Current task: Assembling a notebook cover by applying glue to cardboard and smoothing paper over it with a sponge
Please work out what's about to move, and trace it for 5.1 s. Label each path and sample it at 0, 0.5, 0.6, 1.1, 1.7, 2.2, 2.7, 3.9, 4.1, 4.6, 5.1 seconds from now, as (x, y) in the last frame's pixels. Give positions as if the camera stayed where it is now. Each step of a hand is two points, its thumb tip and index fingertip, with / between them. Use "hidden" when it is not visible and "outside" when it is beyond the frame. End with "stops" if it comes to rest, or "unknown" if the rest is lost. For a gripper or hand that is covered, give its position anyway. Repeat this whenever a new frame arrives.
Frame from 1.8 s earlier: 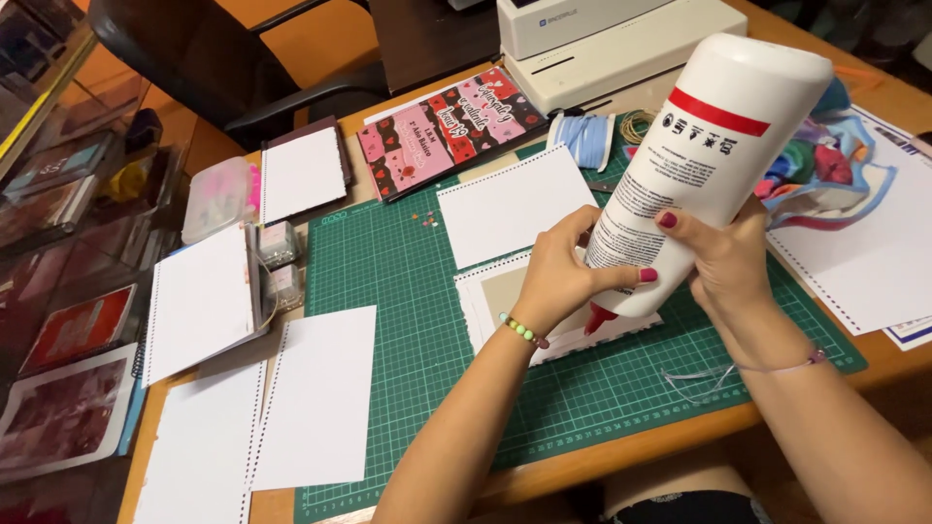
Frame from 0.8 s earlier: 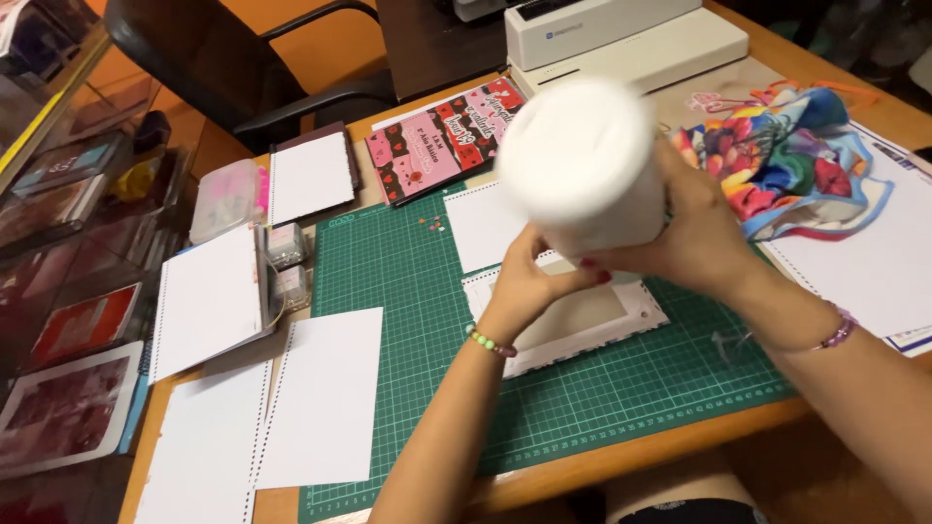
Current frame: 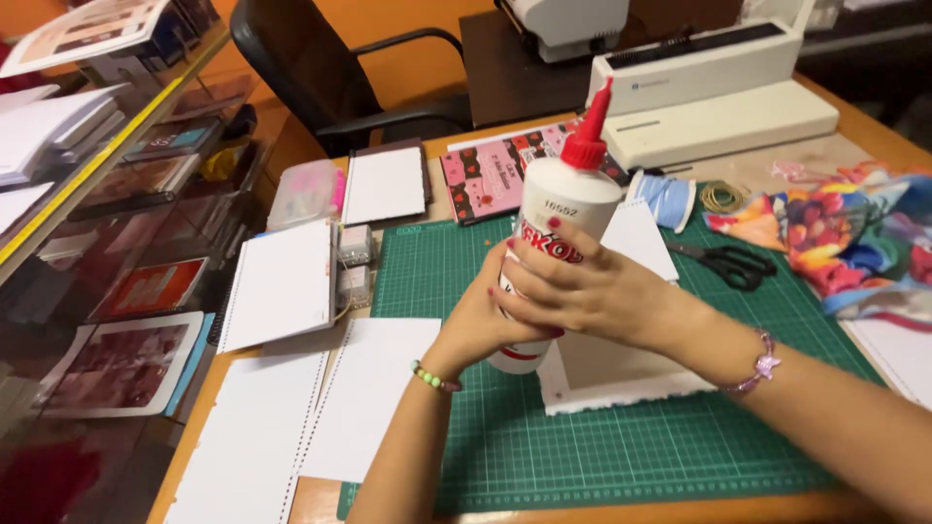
white glue bottle with red nozzle: (550, 255) (445, 218) stops
punched notebook cover with grey cardboard centre: (619, 358) (619, 358) (619, 358) (619, 358) (619, 358) (629, 343) (657, 296) (594, 298) stops
left hand: (560, 339)/(527, 238) (491, 243)/(426, 219) (479, 238)/(418, 217) (500, 264)/(419, 253) (535, 327)/(498, 304) (529, 323)/(500, 304) (486, 299)/(485, 281) (560, 318)/(535, 269) stops
right hand: (529, 291)/(503, 292) (604, 258)/(572, 248) (619, 261)/(591, 248) (688, 280)/(669, 260) (712, 287)/(712, 265) (714, 308)/(696, 278) (759, 280)/(762, 241) (705, 226)/(676, 220) (692, 268)/(665, 233) (681, 274)/(658, 232) (673, 307)/(635, 266)

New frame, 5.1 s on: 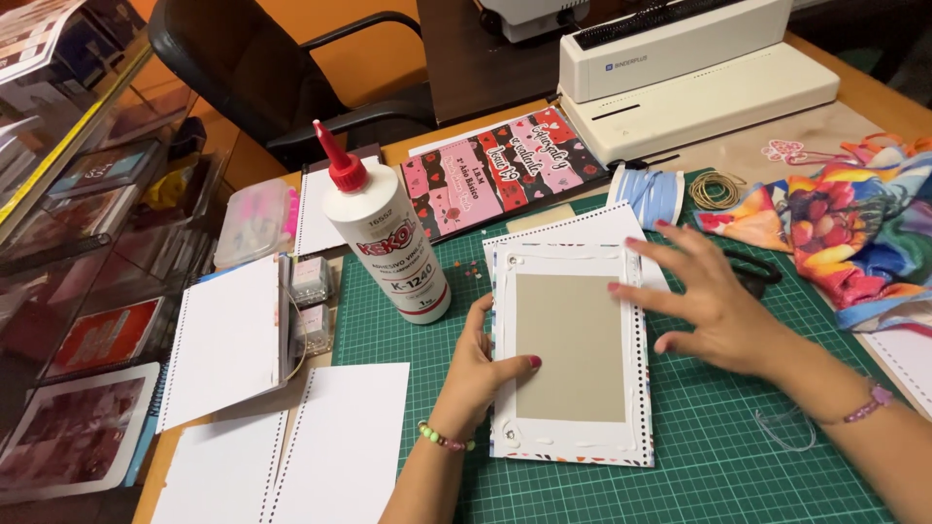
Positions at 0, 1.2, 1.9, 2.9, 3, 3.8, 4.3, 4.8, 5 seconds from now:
punched notebook cover with grey cardboard centre: (569, 348) (561, 340) (556, 333) (542, 322) (546, 323) (532, 311) (528, 308) (550, 325) (576, 349)
left hand: (536, 361)/(506, 299) (526, 355)/(495, 295) (522, 350)/(492, 291) (512, 340)/(473, 286) (514, 341)/(478, 285) (502, 334)/(460, 283) (499, 331)/(462, 286) (518, 343)/(483, 285) (541, 364)/(509, 292)
right hand: (662, 347)/(616, 294) (682, 332)/(636, 288) (687, 342)/(630, 290) (689, 380)/(625, 351) (663, 385)/(600, 339) (664, 389)/(607, 338) (699, 424)/(619, 388) (713, 332)/(649, 282) (703, 300)/(648, 258)

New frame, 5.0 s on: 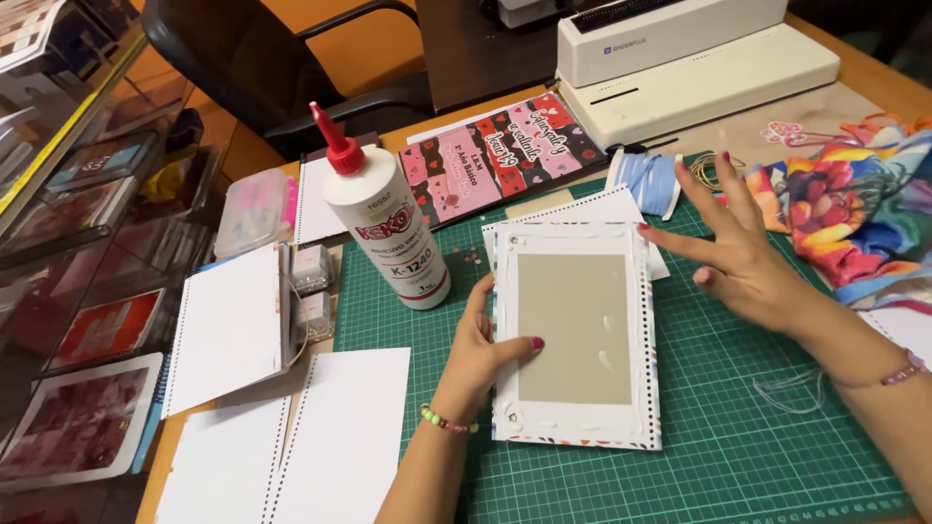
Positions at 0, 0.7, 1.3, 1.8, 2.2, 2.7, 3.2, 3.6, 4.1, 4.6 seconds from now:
punched notebook cover with grey cardboard centre: (574, 329) (571, 327) (557, 305) (551, 297) (548, 288) (550, 288) (542, 285) (540, 285) (545, 287) (546, 292)
left hand: (539, 344)/(508, 275) (538, 342)/(507, 273) (526, 327)/(490, 266) (523, 320)/(480, 264) (525, 316)/(475, 267) (534, 317)/(472, 278) (523, 312)/(466, 267) (517, 311)/(466, 263) (520, 316)/(474, 261) (519, 315)/(476, 260)
right hand: (700, 276)/(645, 238) (676, 291)/(632, 252) (665, 346)/(613, 298) (677, 389)/(621, 339) (682, 400)/(635, 338) (647, 424)/(625, 329) (680, 402)/(641, 338) (685, 390)/(637, 331) (682, 383)/(628, 325) (660, 350)/(611, 301)

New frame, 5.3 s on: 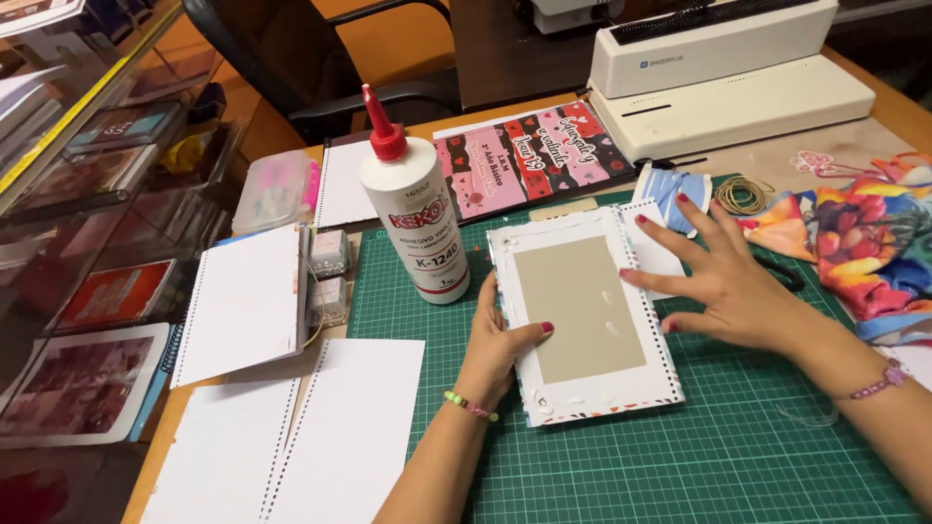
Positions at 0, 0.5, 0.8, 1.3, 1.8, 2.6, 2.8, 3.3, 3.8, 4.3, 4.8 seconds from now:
punched notebook cover with grey cardboard centre: (580, 309) (587, 314) (588, 313) (596, 313) (601, 317) (598, 314) stops
left hand: (549, 328)/(513, 266) (556, 331)/(522, 267) (559, 330)/(521, 266) (579, 331)/(522, 268) (578, 335)/(525, 271) (573, 333)/(522, 271) stops
right hand: (666, 327)/(624, 278) (649, 279)/(618, 233) (645, 263)/(617, 217) (605, 278)/(606, 226) (549, 301)/(544, 237) (562, 309)/(540, 240) (531, 302)/(512, 247) (544, 300)/(527, 245) (532, 308)/(512, 256) (525, 292)/(506, 246) (537, 300)/(526, 239)

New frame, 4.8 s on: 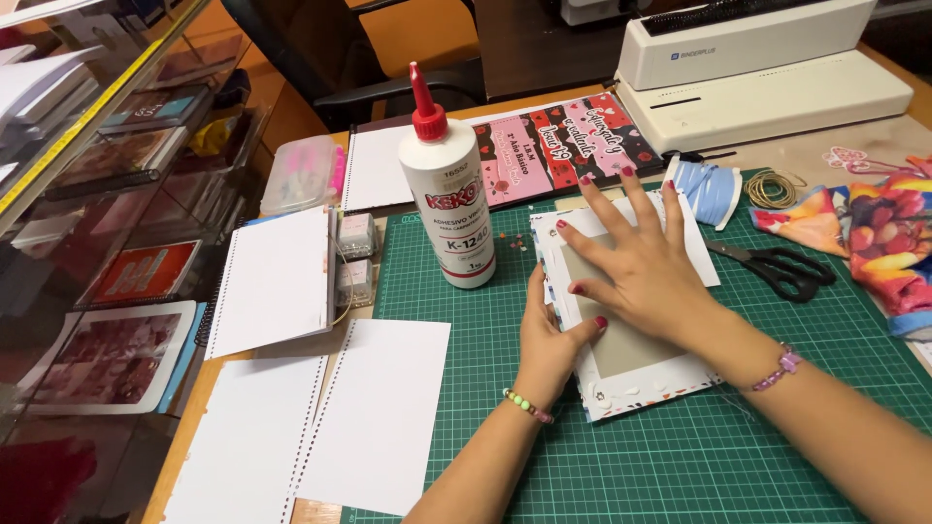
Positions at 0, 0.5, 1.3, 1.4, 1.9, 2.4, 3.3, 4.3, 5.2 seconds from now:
punched notebook cover with grey cardboard centre: (622, 304) (621, 298) (647, 334) (652, 342) (681, 285) (634, 277) (627, 274) stops
left hand: (600, 324)/(551, 258) (599, 318)/(547, 258) (612, 343)/(583, 262) (618, 348)/(594, 266) (533, 271)/(564, 260) (590, 312)/(543, 268) (584, 309)/(539, 267) stops
right hand: (570, 287)/(559, 227) (630, 259)/(633, 208) (685, 277)/(680, 147) (682, 283)/(653, 153) (727, 242)/(754, 133) (692, 245)/(749, 153) (670, 250)/(662, 200) (655, 237)/(650, 182) (597, 298)/(574, 246)

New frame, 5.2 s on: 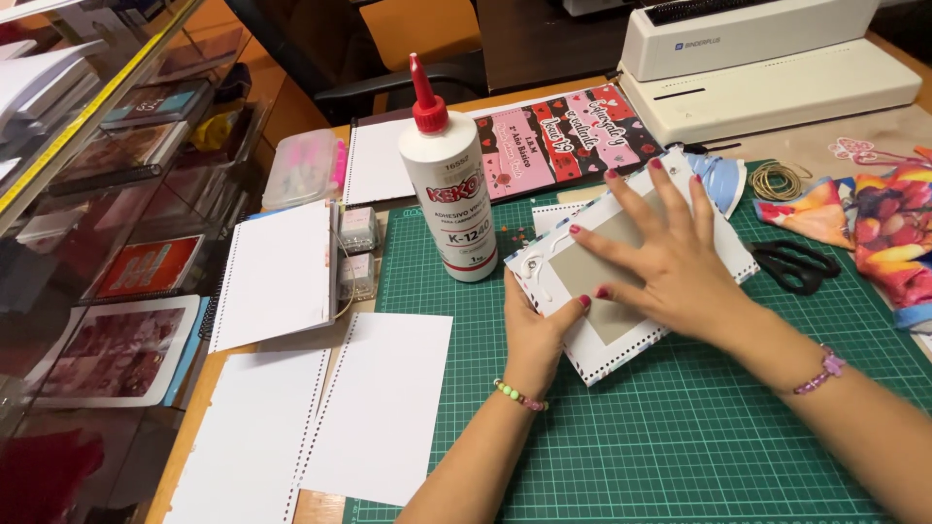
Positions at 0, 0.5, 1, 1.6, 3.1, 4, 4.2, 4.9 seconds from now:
punched notebook cover with grey cardboard centre: (629, 262) (626, 260) (627, 261) (629, 261) (671, 263) (618, 280) stops
left hand: (587, 297)/(543, 256) (587, 298)/(541, 255) (583, 295)/(542, 258) (590, 298)/(546, 257) (539, 263)/(542, 240) (578, 292)/(550, 264) (584, 295)/(557, 271) (583, 293)/(557, 267)
right hand: (598, 290)/(575, 237) (565, 318)/(543, 260) (565, 331)/(537, 260) (611, 281)/(598, 212) (685, 237)/(674, 141) (638, 258)/(659, 167) (632, 252)/(631, 179) (603, 261)/(593, 187)

